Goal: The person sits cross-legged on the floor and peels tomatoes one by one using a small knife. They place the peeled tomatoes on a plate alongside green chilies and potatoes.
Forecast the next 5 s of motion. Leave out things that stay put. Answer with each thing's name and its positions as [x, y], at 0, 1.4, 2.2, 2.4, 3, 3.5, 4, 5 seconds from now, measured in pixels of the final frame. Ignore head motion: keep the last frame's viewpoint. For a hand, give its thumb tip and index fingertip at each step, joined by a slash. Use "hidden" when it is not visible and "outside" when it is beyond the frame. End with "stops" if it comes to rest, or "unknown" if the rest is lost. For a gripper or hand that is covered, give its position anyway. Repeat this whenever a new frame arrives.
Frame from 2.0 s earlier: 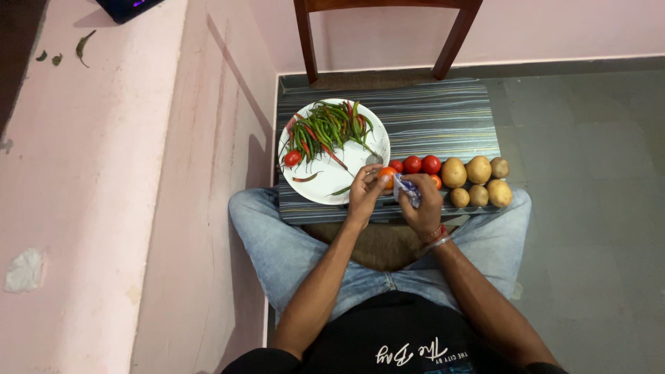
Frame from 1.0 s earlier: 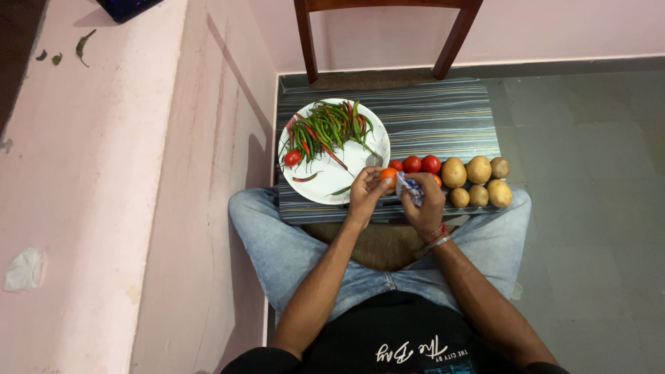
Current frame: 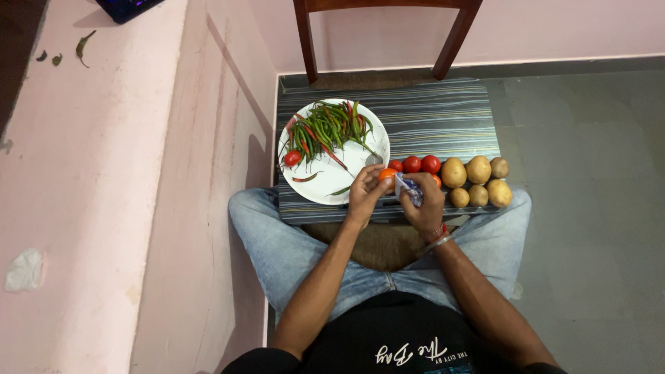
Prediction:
left hand: [388, 181]/[384, 166] [392, 184]/[387, 171] [387, 180]/[387, 169] [387, 179]/[386, 170] [387, 179]/[387, 170] [385, 179]/[383, 172] [377, 174]/[396, 173] [367, 173]/[390, 181]

